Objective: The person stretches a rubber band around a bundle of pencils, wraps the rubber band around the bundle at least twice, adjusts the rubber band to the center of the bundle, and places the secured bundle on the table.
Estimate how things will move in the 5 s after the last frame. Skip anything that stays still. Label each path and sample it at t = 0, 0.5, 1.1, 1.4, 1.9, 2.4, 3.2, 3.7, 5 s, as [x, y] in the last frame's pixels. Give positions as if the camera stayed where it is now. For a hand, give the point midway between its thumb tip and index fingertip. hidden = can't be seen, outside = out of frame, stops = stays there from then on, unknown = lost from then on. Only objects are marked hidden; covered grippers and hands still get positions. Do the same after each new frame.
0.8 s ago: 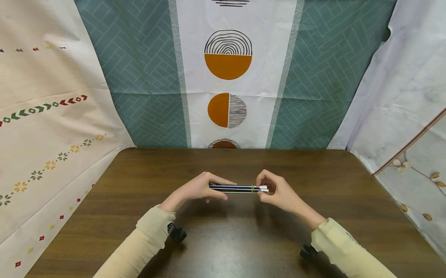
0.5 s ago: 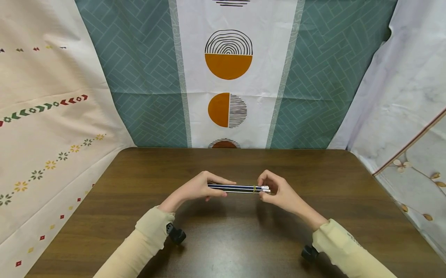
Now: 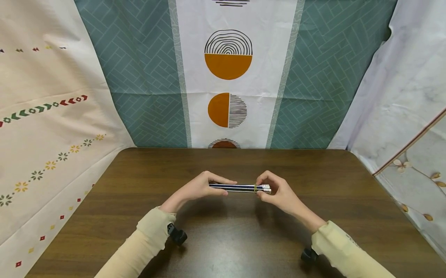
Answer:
right hand: [255, 190] [254, 190] [249, 192] [247, 191] [257, 194] [249, 194] stops

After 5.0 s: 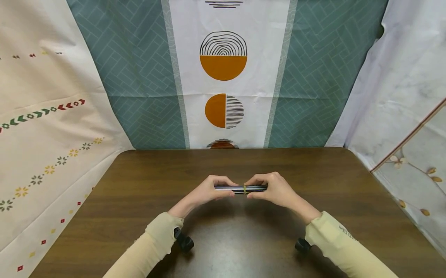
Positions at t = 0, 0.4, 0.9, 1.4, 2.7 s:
bundle of dark striped pencils: [241, 189] [240, 182] [243, 177] [243, 174] [245, 184]
yellow rubber band: [245, 190] [240, 183] [244, 177] [245, 175] [247, 185]
left hand: [234, 191] [229, 185] [226, 178] [221, 173] [225, 183]
right hand: [245, 192] [254, 183] [258, 180] [261, 177] [263, 186]

